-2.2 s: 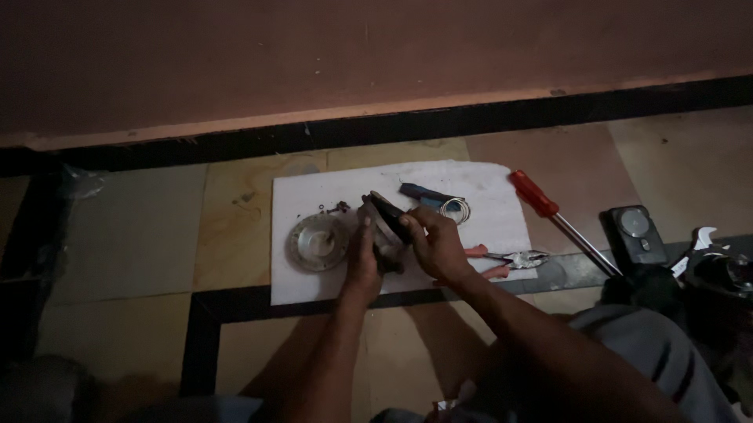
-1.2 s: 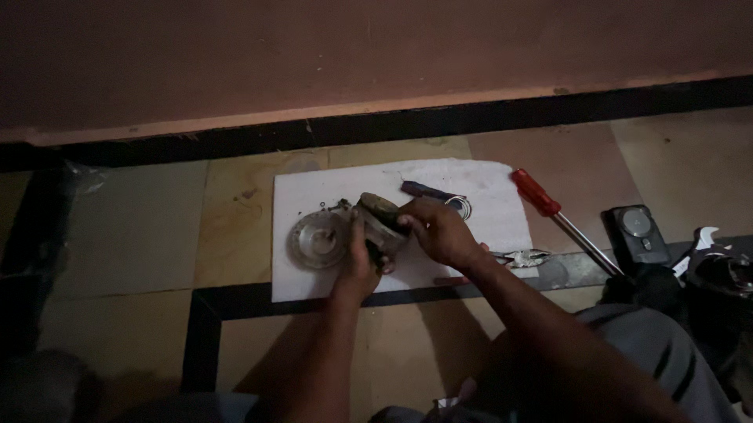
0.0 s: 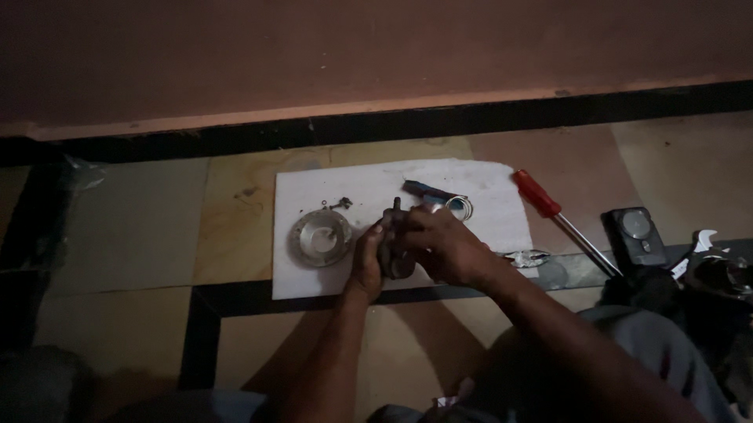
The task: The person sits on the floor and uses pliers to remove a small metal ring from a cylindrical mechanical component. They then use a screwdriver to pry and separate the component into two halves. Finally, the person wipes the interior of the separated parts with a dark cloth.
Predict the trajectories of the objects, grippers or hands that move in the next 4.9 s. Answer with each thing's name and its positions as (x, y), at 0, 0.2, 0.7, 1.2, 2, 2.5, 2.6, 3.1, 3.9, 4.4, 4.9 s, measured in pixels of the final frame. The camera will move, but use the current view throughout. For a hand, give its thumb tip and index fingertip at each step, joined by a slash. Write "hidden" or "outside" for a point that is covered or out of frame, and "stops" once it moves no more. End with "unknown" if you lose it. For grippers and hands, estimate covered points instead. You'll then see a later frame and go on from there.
round metal housing with brass lever: (394, 244) (385, 239) (385, 237) (385, 233) (367, 234) (375, 232) (375, 232) (375, 227) (375, 223) (386, 220) (390, 219)
black rubber diaphragm with metal disc: (405, 241) (399, 239) (404, 229) (403, 221) (441, 205) (447, 188) stops
left hand: (374, 227)/(398, 220) (368, 227)/(393, 218) (368, 230)/(387, 214) (370, 223)/(385, 210) (334, 222)/(372, 216) (339, 219)/(377, 214) (341, 220)/(377, 213) (330, 218)/(377, 210) (339, 220)/(379, 213) (358, 202)/(378, 210) (376, 214)/(380, 216)
right hand: (412, 256)/(403, 252) (405, 261)/(406, 250) (405, 245)/(420, 208) (402, 243)/(405, 234) (448, 202)/(449, 198) (479, 177)/(457, 178) (472, 178)/(451, 181) (463, 173)/(464, 165) (493, 219)/(514, 217) (532, 210)/(549, 207) (501, 217)/(508, 206)

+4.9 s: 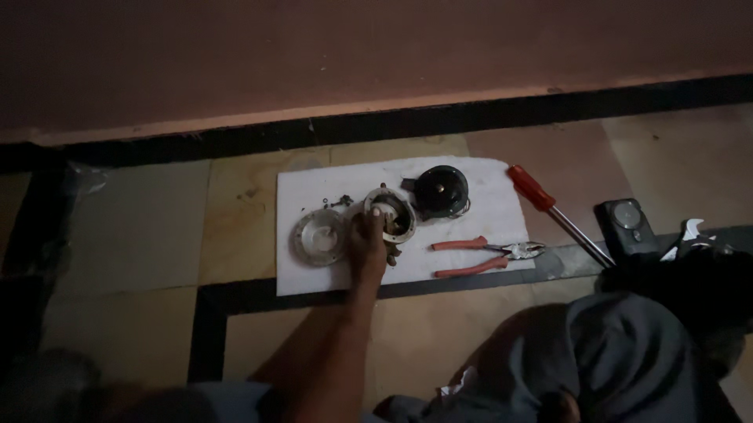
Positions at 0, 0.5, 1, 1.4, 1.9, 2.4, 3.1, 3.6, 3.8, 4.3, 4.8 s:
round metal housing with brass lever: (389, 216) (382, 216) (381, 226) (382, 229) (380, 224) (387, 232) (394, 249) (397, 229) (390, 234) (391, 228) (391, 222)
dark grey cloth: (659, 282) (504, 179) (456, 194) (450, 201) (456, 202) (461, 203) (467, 200) (465, 198) (469, 200) (467, 204) (468, 195)
olive green rag: (715, 329) (694, 311) (634, 285) stops
left hand: (375, 211)/(379, 214) (370, 223)/(368, 210) (372, 219)/(372, 208) (370, 223)/(367, 214) (363, 217)/(369, 210) (371, 223)/(374, 215) (391, 225)/(397, 225) (371, 220)/(380, 225) (377, 220)/(383, 225) (382, 218)/(384, 219) (359, 214)/(376, 217)
right hand: (498, 214)/(504, 203) (485, 202)/(485, 188) (417, 208)/(423, 208) (415, 248)/(423, 247) (416, 232)/(417, 205) (417, 245)/(421, 226) (409, 218)/(405, 205) (441, 202)/(440, 186) (409, 234)/(402, 200) (410, 237)/(406, 193) (444, 227)/(441, 199)

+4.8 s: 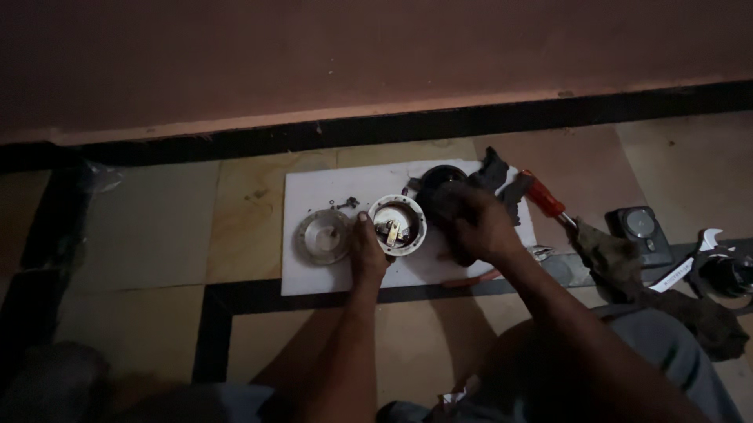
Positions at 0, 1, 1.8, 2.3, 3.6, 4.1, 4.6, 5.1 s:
round metal housing with brass lever: (395, 226) (391, 224) (421, 232) (475, 208) (452, 220) (433, 245) (460, 224) (413, 232)
dark grey cloth: (471, 200) (463, 214) (488, 213) (432, 227) (444, 234) (406, 246) (383, 240) (415, 255)
left hand: (363, 217)/(380, 220) (359, 218)/(372, 221) (377, 231)/(393, 218) (413, 223)/(399, 210) (445, 238)/(428, 187) (403, 217)/(407, 210) (361, 212)/(390, 204) (392, 215)/(417, 206)
right hand: (447, 231)/(445, 202) (418, 242)/(431, 222) (442, 205)/(420, 209) (502, 167)/(466, 184) (441, 226)/(432, 211) (431, 215)/(421, 219) (460, 203)/(444, 206) (422, 218)/(421, 190)

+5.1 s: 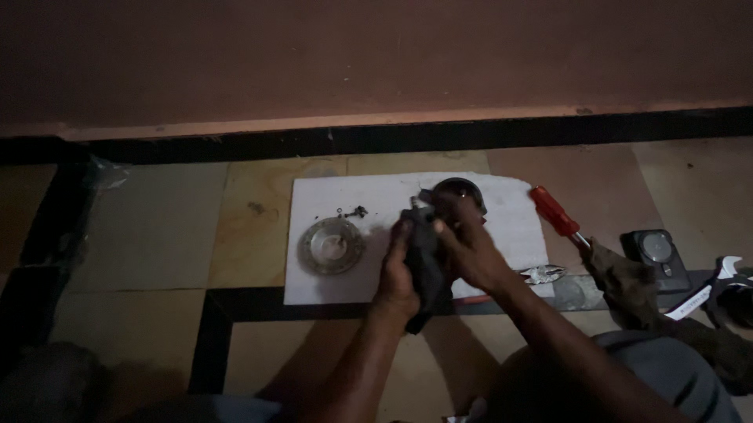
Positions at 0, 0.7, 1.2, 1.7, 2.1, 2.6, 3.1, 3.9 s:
round metal housing with brass lever: (424, 241) (417, 249) (413, 255) (447, 260) (471, 250) (412, 246) (400, 243) (414, 244)
dark grey cloth: (425, 264) (411, 257) (390, 248) (376, 235) (414, 248) (415, 280) (400, 280) (430, 264)
left hand: (403, 223)/(429, 214) (386, 213)/(384, 225) (354, 212)/(375, 217) (334, 204)/(357, 199) (433, 233)/(433, 219) (366, 224)/(411, 211) (351, 213)/(402, 210) (408, 230)/(393, 216)
right hand: (434, 227)/(434, 198) (418, 304)/(414, 215) (415, 296)/(417, 205) (469, 211)/(429, 211) (486, 193)/(455, 184) (436, 230)/(420, 208) (437, 233)/(431, 224) (584, 188)/(603, 159)

